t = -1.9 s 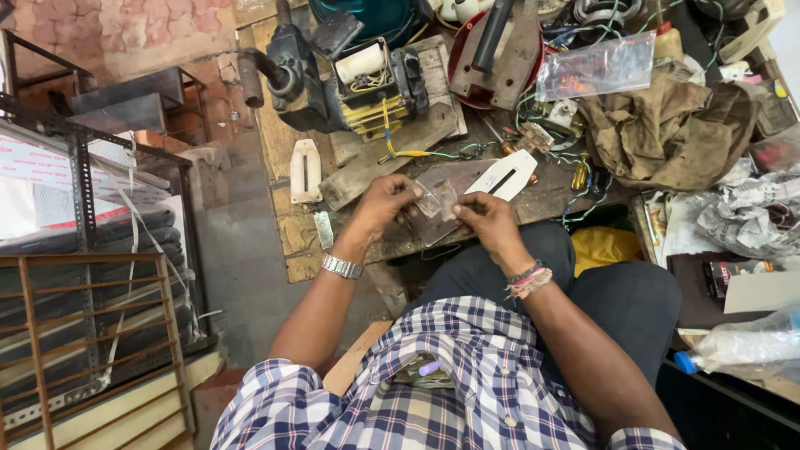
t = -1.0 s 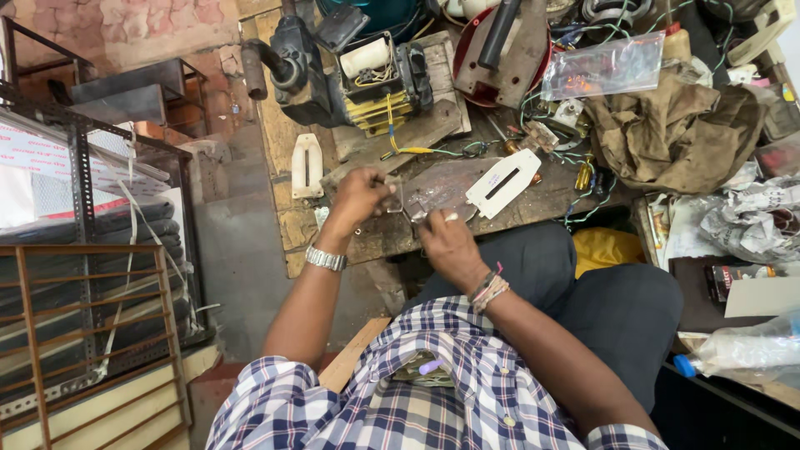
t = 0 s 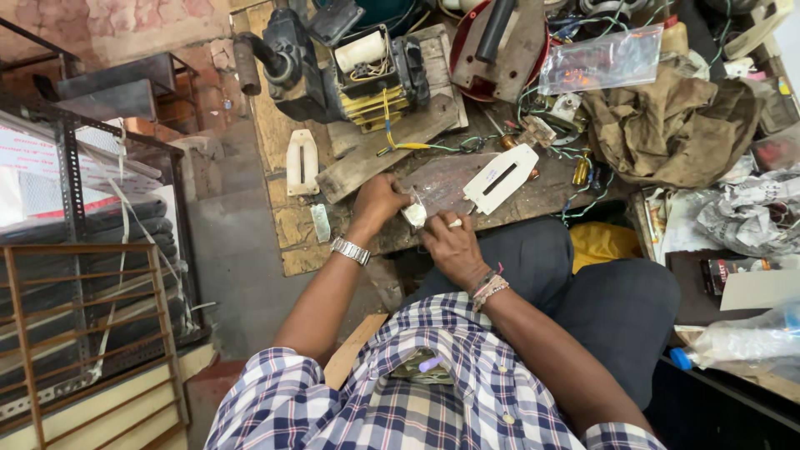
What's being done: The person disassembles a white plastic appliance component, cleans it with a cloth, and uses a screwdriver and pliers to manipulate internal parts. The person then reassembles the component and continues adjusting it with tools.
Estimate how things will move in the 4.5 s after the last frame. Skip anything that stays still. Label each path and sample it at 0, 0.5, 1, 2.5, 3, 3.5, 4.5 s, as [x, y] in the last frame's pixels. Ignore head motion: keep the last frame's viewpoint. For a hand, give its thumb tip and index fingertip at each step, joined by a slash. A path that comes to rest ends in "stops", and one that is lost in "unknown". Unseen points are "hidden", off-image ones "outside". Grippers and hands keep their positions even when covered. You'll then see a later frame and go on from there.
clear mica strip: [320, 222] [320, 222] [320, 222] [320, 222] [318, 228] [367, 207] [416, 200]
left hand: [411, 201]/[398, 198] [414, 202]/[399, 189] [409, 198]/[396, 198] [333, 200]/[329, 197] [329, 220]/[301, 207] [364, 204]/[362, 204] [427, 242]/[413, 212]
right hand: [429, 243]/[421, 232] [424, 239]/[424, 233] [426, 239]/[424, 231] [499, 206]/[487, 189] [459, 211]/[449, 198] [420, 193]/[413, 188] [460, 201]/[465, 187]

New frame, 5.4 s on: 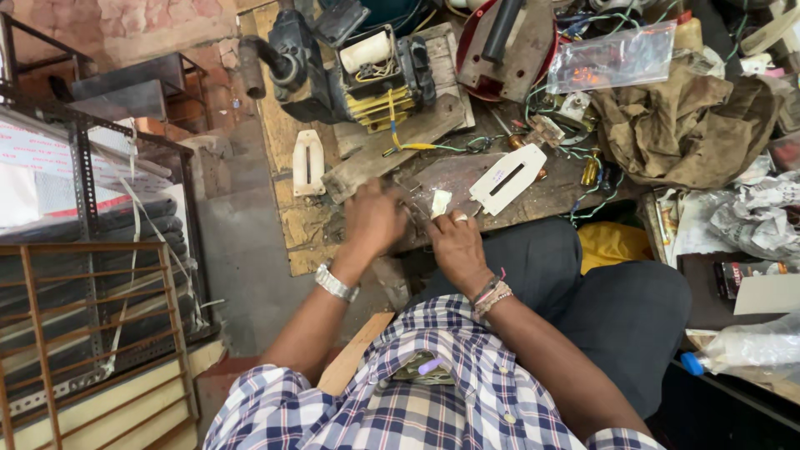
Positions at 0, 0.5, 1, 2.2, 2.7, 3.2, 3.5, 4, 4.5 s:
left hand: [403, 214]/[400, 196] [414, 192]/[412, 177] [411, 198]/[403, 194] [404, 225]/[406, 230] [412, 211]/[409, 219] [415, 217]/[410, 207] stops
right hand: [437, 235]/[425, 219] [432, 235]/[428, 212] [432, 240]/[427, 218] [425, 234]/[425, 220] [432, 236]/[425, 220] [437, 222]/[435, 205] [445, 211]/[448, 190] [448, 192]/[441, 186] [445, 203]/[435, 198]

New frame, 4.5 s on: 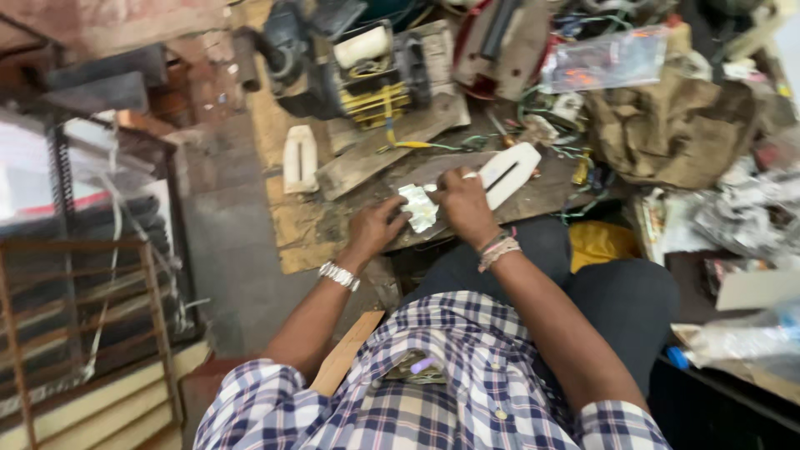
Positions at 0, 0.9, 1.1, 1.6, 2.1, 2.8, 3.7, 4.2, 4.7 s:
white slotted heating element with blue stamp: [505, 175] [505, 175] [505, 175] [505, 175] [505, 175] [499, 192] [439, 202] [520, 163] [502, 201]
green and white twisted wire: [581, 165] [581, 165] [570, 150] [549, 117] [576, 155] stops
right hand: [439, 202]/[429, 196] [610, 145]/[612, 135] [569, 159]/[572, 148] [555, 138]/[560, 136] [558, 141]/[563, 136] [521, 184]/[536, 167] [469, 188]/[473, 172] [558, 158]/[563, 140] [538, 183]/[536, 169]

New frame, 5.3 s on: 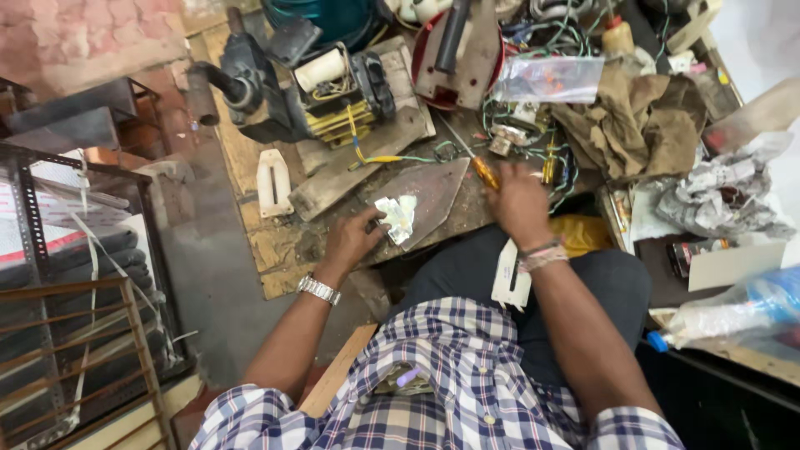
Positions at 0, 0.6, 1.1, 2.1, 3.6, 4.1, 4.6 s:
white slotted heating element with blue stamp: [514, 273] [514, 273] [514, 273] [495, 249] [447, 146] [465, 146] [428, 142]
orange-handled screwdriver: [474, 159] [420, 194] [402, 195] [435, 206] stops
small metal and ceramic terminal block: [506, 140] [506, 140] [506, 140] [506, 140] [506, 140] [506, 140] [535, 167]
green and white twisted wire: [548, 155] [548, 155] [548, 155] [548, 155] [539, 138] [552, 142] [552, 142]
left hand: [389, 228]/[384, 215] [387, 229]/[381, 215] [381, 228]/[380, 211] [391, 185]/[392, 175] [407, 170]/[416, 150] [420, 153]/[431, 143] [428, 176]/[427, 147]
right hand: [491, 193]/[504, 173] [403, 230]/[401, 211] [397, 219]/[393, 199] [510, 228]/[515, 227] [537, 165]/[531, 144] [514, 180]/[522, 170] [530, 156]/[537, 147]

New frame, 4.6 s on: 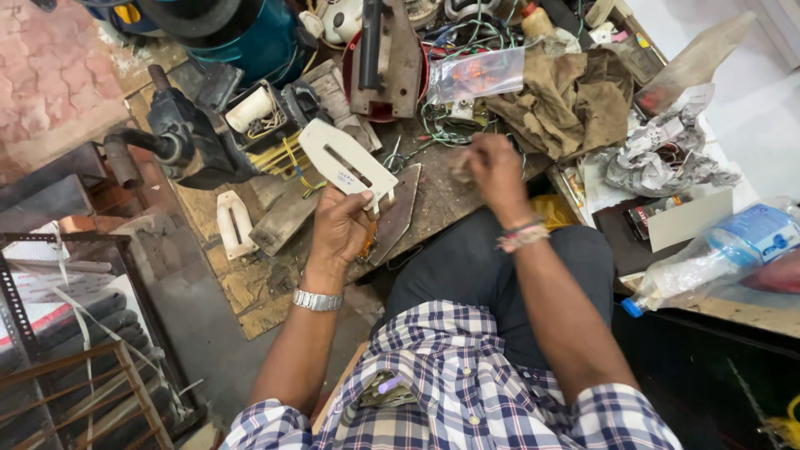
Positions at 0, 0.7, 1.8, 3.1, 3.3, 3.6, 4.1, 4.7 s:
white slotted heating element with blue stamp: [348, 165] [364, 166] [382, 157] [381, 162] [396, 168] [396, 166] [401, 171] [374, 152]
small metal and ceramic terminal block: [462, 166] [454, 184] [440, 180] [443, 196] [439, 198] [437, 196] [435, 199] [457, 169]
left hand: [368, 193]/[363, 166] [371, 177]/[373, 164] [400, 172]/[393, 154] [403, 171]/[406, 168] [414, 178]/[421, 181] [414, 176]/[419, 175] [425, 184]/[421, 175] [415, 167]/[408, 158]
right hand: [469, 152]/[473, 143] [451, 200]/[447, 175] [451, 186]/[448, 172] [449, 188]/[440, 181] [438, 185]/[436, 187] [437, 185]/[435, 187] [428, 200]/[431, 200] [459, 177]/[464, 152]

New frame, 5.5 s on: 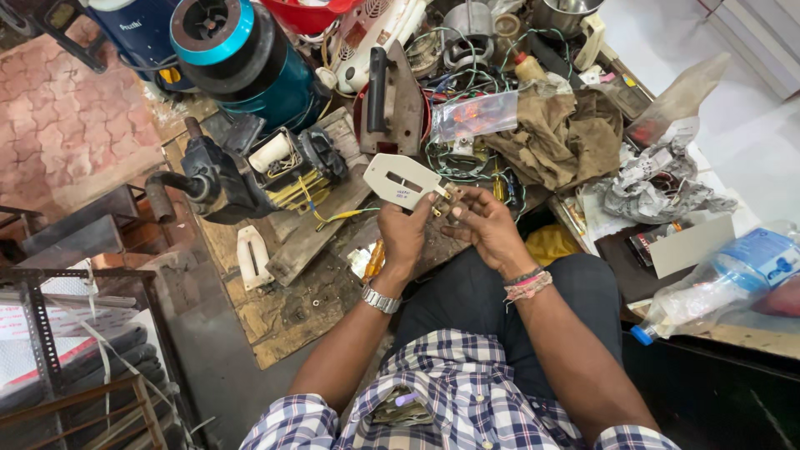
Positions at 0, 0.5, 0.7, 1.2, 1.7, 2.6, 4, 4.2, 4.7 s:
white slotted heating element with blue stamp: [402, 181] [419, 192] [427, 197] [414, 195] [394, 185] [417, 198] [377, 191] [385, 191] [399, 190]
small metal and ceramic terminal block: [448, 205] [453, 211] [452, 211] [453, 211] [444, 207] [454, 209] [417, 212] stops
left hand: [431, 195]/[429, 192] [433, 198]/[428, 190] [437, 201]/[430, 194] [441, 205]/[430, 186] [432, 198]/[425, 184] [441, 202]/[433, 189] [408, 209]/[407, 204] [411, 208]/[409, 204] [416, 209]/[412, 205]
right hand: [457, 211]/[456, 192] [457, 208]/[453, 197] [457, 205]/[452, 199] [453, 207]/[451, 203] [450, 212]/[447, 198] [450, 208]/[450, 203] [457, 202]/[456, 198] [440, 205]/[443, 198] [430, 217]/[425, 210]

